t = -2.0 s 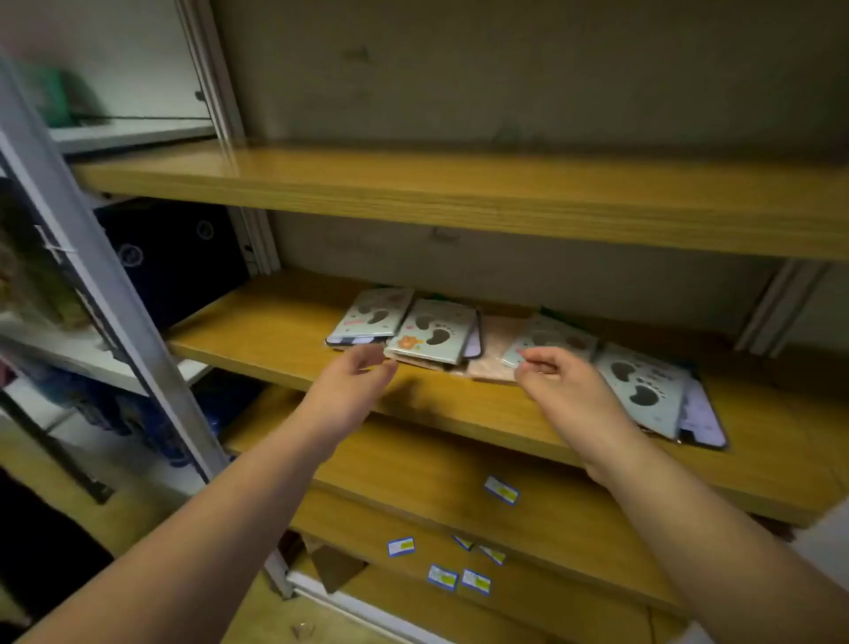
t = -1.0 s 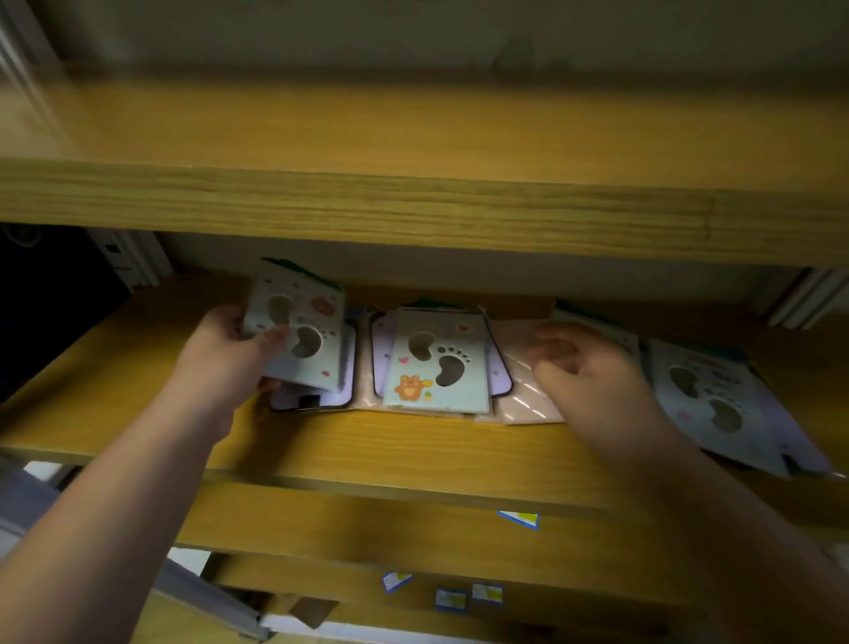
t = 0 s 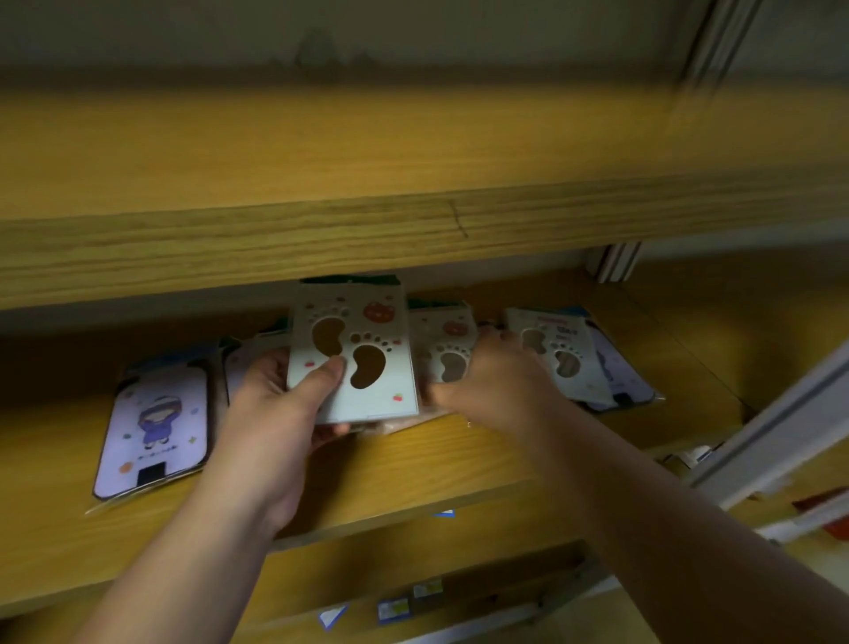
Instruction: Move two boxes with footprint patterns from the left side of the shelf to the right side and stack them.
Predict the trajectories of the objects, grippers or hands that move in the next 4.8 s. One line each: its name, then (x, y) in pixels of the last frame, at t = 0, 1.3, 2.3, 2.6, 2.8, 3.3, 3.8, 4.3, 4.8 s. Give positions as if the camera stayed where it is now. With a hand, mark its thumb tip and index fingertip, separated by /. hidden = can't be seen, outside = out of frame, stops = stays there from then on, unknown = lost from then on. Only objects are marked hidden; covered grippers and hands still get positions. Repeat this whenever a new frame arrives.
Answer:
footprint box with red bear: (352, 349) outside outside outside outside outside hidden hidden hidden
footprint box with red bear: (444, 348) outside outside outside outside outside outside outside outside
left hand: (337, 359)/(323, 345) outside outside outside outside outside outside outside outside
right hand: (419, 388)/(475, 335) outside outside outside outside outside outside outside outside

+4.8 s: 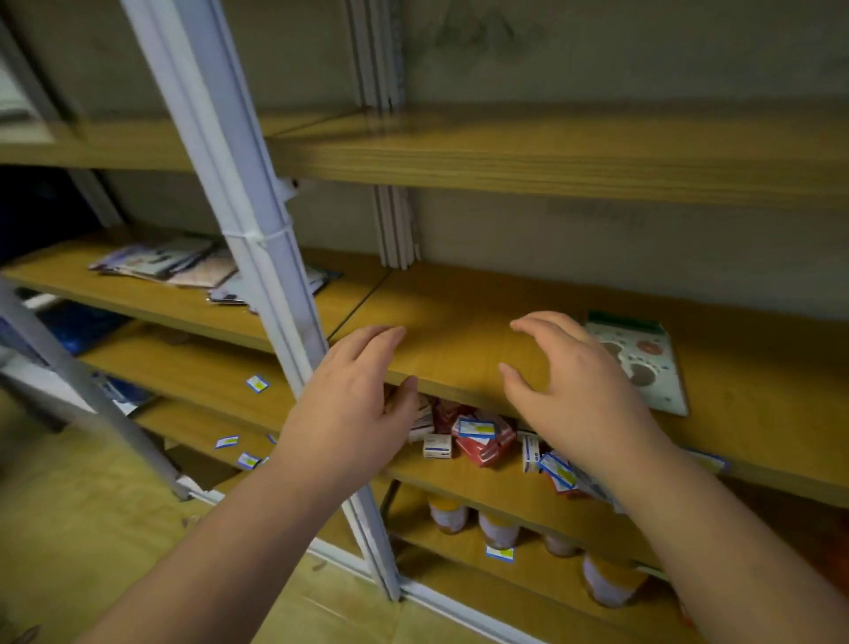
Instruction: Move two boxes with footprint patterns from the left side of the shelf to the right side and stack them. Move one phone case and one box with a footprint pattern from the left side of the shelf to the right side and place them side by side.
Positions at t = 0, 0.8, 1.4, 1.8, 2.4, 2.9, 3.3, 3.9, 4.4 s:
footprint box with orange bear: (170, 255) (170, 255) (170, 255) (170, 255) (170, 255) (178, 256) (171, 256) (174, 255) (139, 276)
purple cartoon phone case: (119, 258) (119, 258) (119, 258) (119, 258) (109, 252) (97, 243) (98, 243) (93, 242) (79, 281)
left hand: (414, 378)/(401, 323) (53, 351)/(57, 311) (87, 281)/(93, 257) (87, 257)/(90, 245) (106, 256)/(97, 256) (84, 249)/(81, 243) (81, 249)/(83, 244) (76, 248)/(77, 242) (54, 290)/(59, 282)
right hand: (502, 361)/(511, 315) (138, 352)/(161, 316) (139, 279)/(153, 259) (136, 269)/(152, 257) (131, 254)/(180, 257) (162, 259)/(194, 254) (167, 262)/(178, 259) (173, 258)/(183, 257) (146, 288)/(155, 283)

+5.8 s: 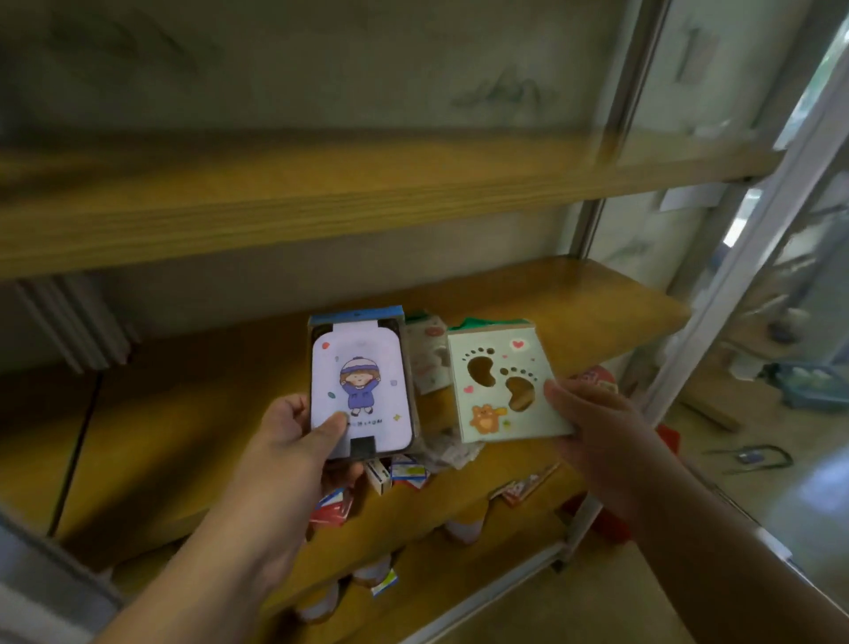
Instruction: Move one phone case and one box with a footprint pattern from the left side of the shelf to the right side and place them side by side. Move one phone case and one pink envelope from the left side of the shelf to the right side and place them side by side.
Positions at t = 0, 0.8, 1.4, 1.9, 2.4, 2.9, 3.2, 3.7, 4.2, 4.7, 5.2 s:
footprint box with orange bear: (507, 380) (430, 348) stops
purple cartoon phone case: (361, 386) (410, 345) (511, 323) stops
left hand: (341, 410)/(333, 395) (415, 363)/(403, 354) (515, 323)/(511, 317) (503, 341)/(477, 312) (277, 508)/(230, 450) unknown
right hand: (543, 387)/(527, 391) (487, 328)/(484, 316) (609, 312)/(598, 288) (555, 321)/(540, 298) (391, 404)/(375, 362) outside outside outside outside outside outside

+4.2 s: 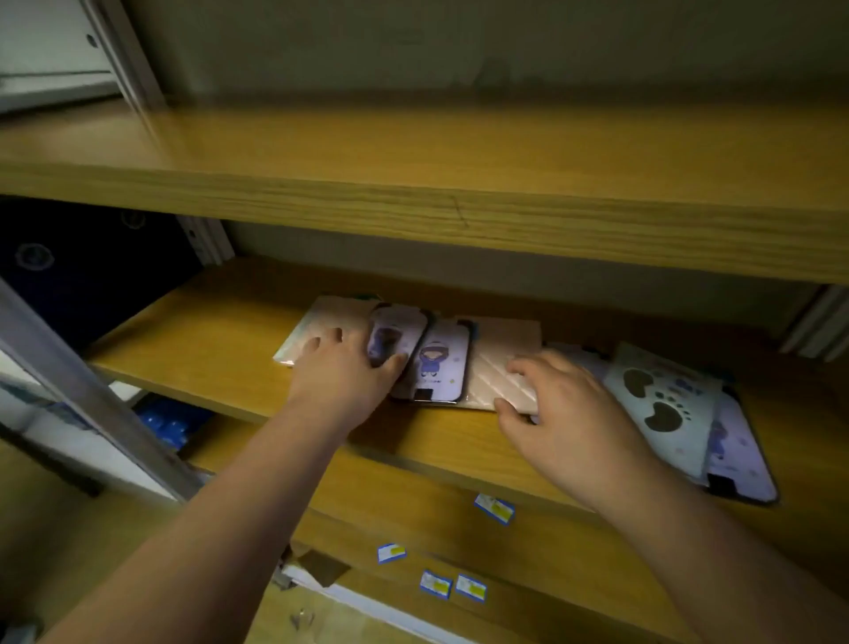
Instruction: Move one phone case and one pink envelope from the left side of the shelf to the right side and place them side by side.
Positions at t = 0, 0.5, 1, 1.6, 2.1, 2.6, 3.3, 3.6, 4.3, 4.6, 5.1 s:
purple cartoon phone case: (391, 339) (355, 337) (355, 342) (362, 338) (419, 353) (562, 486) outside outside outside outside outside
pink quilted envelope: (503, 361) (503, 361) (494, 361) (493, 359) (627, 383) (800, 549) outside hidden outside outside outside
left hand: (403, 353)/(367, 327) (342, 332)/(342, 324) (339, 342)/(340, 327) (343, 338)/(346, 325) (398, 359)/(405, 343) (537, 503)/(546, 472) outside outside outside outside outside
right hand: (496, 397)/(506, 362) (501, 393)/(527, 373) (453, 382)/(537, 362) (488, 360)/(500, 360) (654, 397)/(650, 384) outside unknown

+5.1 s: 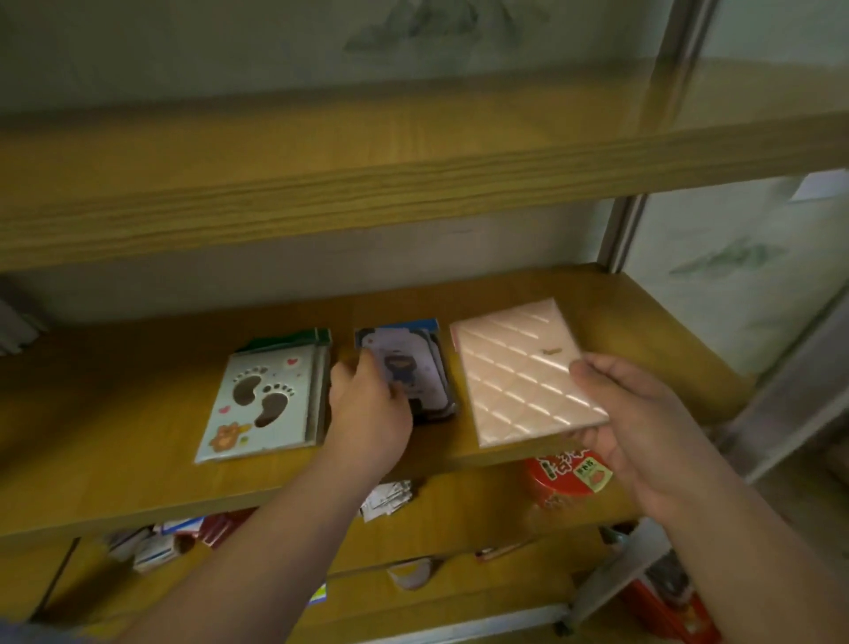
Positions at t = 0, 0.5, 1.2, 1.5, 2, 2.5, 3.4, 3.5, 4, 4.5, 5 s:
pink quilted envelope: (525, 373) (571, 361) (566, 369) (582, 357) stops
left hand: (387, 379)/(383, 346) (444, 380)/(446, 351) (452, 376)/(450, 343) (369, 394)/(346, 338) (119, 486)/(86, 410) outside outside outside outside outside outside
right hand: (573, 369)/(564, 357) (621, 348)/(619, 337) (577, 343)/(578, 315) (483, 350)/(489, 303) (273, 413)/(286, 351) outside outside outside outside outside outside

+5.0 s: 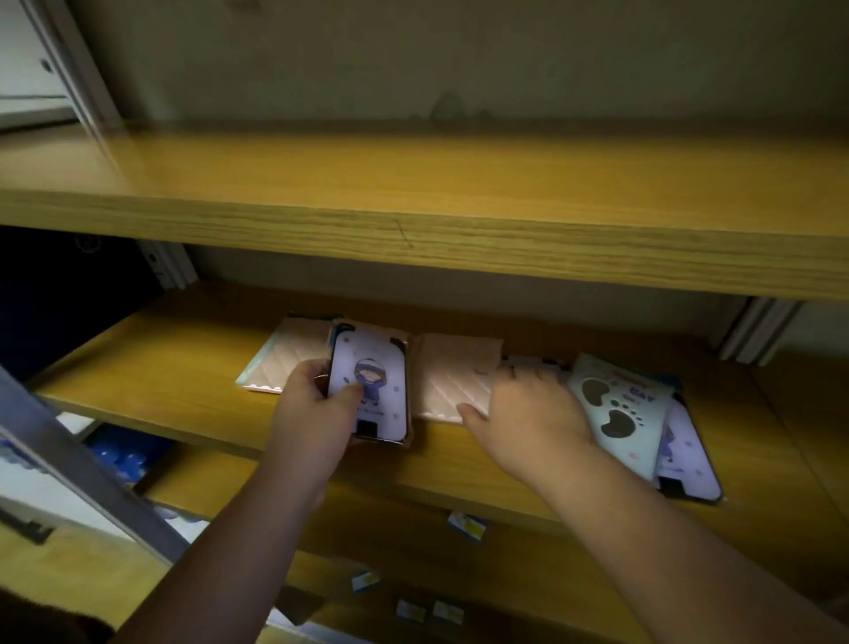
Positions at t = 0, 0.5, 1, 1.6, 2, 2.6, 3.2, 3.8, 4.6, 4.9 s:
purple cartoon phone case: (369, 382) (343, 390) (347, 382) (398, 383) (526, 473) outside outside outside outside outside
pink quilted envelope: (455, 377) (445, 372) (447, 375) (551, 372) (753, 506) hidden outside outside outside outside
left hand: (356, 375)/(344, 362) (331, 388)/(315, 365) (334, 382)/(318, 359) (385, 384)/(374, 367) (515, 474)/(493, 441) outside outside outside outside outside
right hand: (459, 400)/(500, 381) (418, 395)/(481, 340) (422, 400)/(493, 344) (591, 378)/(580, 365) (845, 532)/(800, 495) unknown

